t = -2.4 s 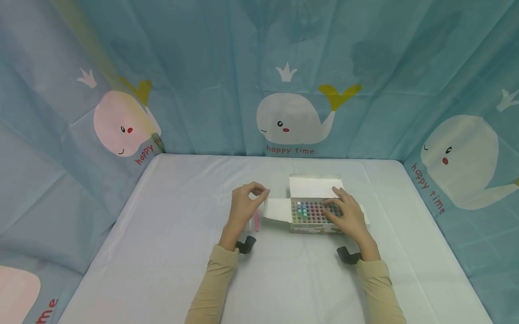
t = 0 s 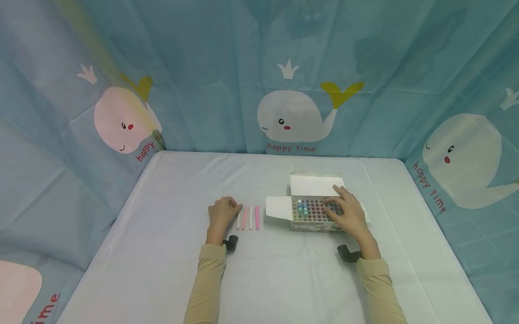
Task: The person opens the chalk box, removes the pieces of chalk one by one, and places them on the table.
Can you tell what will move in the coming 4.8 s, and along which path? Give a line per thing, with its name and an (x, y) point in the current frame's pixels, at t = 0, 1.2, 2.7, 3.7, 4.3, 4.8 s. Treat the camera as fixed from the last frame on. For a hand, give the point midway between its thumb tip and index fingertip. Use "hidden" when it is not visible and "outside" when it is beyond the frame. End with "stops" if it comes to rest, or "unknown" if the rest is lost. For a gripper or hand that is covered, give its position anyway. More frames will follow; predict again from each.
green chalk stick: (306, 212) (306, 212) (306, 208) (280, 203) (254, 209) (238, 215)
left hand: (233, 208) (280, 203) (306, 207) (278, 192) (253, 194) (236, 199)

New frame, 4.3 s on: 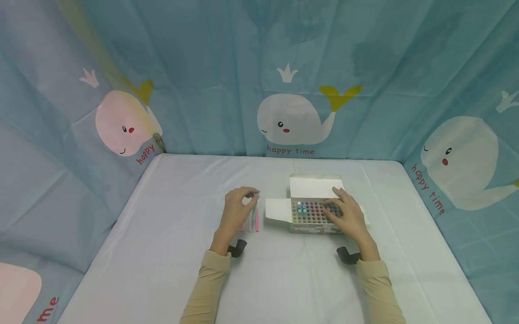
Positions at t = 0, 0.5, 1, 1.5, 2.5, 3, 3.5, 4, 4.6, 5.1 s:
green chalk stick: (254, 211) (237, 217) (233, 221) (233, 221) hidden hidden (233, 221) stops
left hand: (252, 196) (235, 201) (231, 209) (230, 209) (242, 200) (261, 202) (282, 206) (299, 213) (301, 212) (302, 205)

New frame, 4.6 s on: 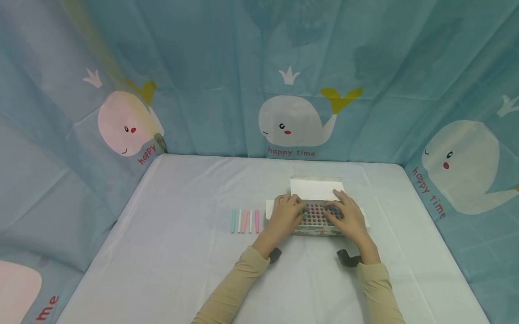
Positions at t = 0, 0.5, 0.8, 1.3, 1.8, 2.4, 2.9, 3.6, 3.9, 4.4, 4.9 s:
green chalk stick: (304, 212) (305, 206) (304, 208) (290, 209) (269, 210) (249, 212) (232, 219) stops
left hand: (302, 213) (303, 206) (300, 203) (286, 201) (265, 198) (245, 198) (229, 204) (223, 209) (225, 207) (241, 202) (261, 202)

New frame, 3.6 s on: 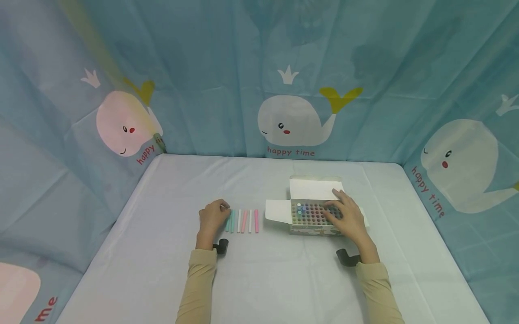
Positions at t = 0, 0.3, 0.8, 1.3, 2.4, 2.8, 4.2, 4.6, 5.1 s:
blue chalk stick: (304, 209) (304, 209) (304, 209) (304, 209) (304, 209) (303, 208) (296, 203) (283, 208) (263, 210)
left hand: (223, 210) (225, 207) (241, 202) (261, 202) (300, 210) (300, 209) (292, 194) (280, 193) (261, 195)

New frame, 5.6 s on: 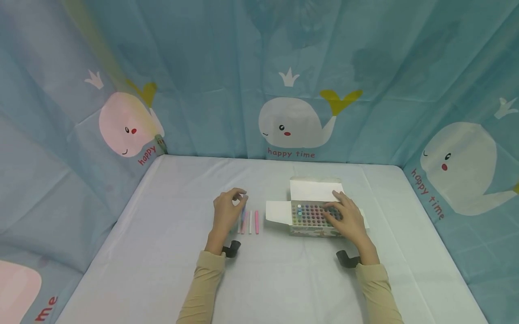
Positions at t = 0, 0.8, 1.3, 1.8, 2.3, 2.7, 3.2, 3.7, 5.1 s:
blue chalk stick: (244, 213) (225, 222) stops
left hand: (241, 196) (221, 207) (219, 210) (219, 208) (233, 203) (250, 203) (272, 208) (291, 215) (296, 208)

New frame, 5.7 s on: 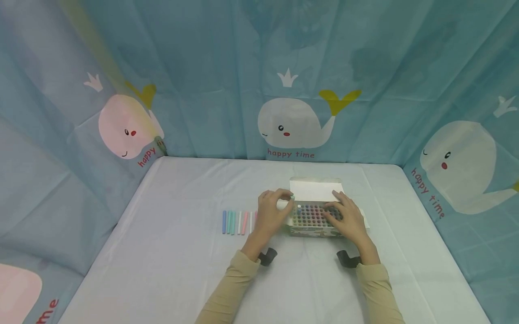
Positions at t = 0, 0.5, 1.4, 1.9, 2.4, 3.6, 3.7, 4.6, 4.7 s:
teal chalk stick: (292, 208) (272, 211) (237, 216) (222, 222) (218, 224) hidden hidden (218, 223) (218, 223)
left hand: (287, 199) (270, 197) (233, 201) (219, 207) (214, 211) (239, 205) (243, 205) (285, 211) (287, 211)

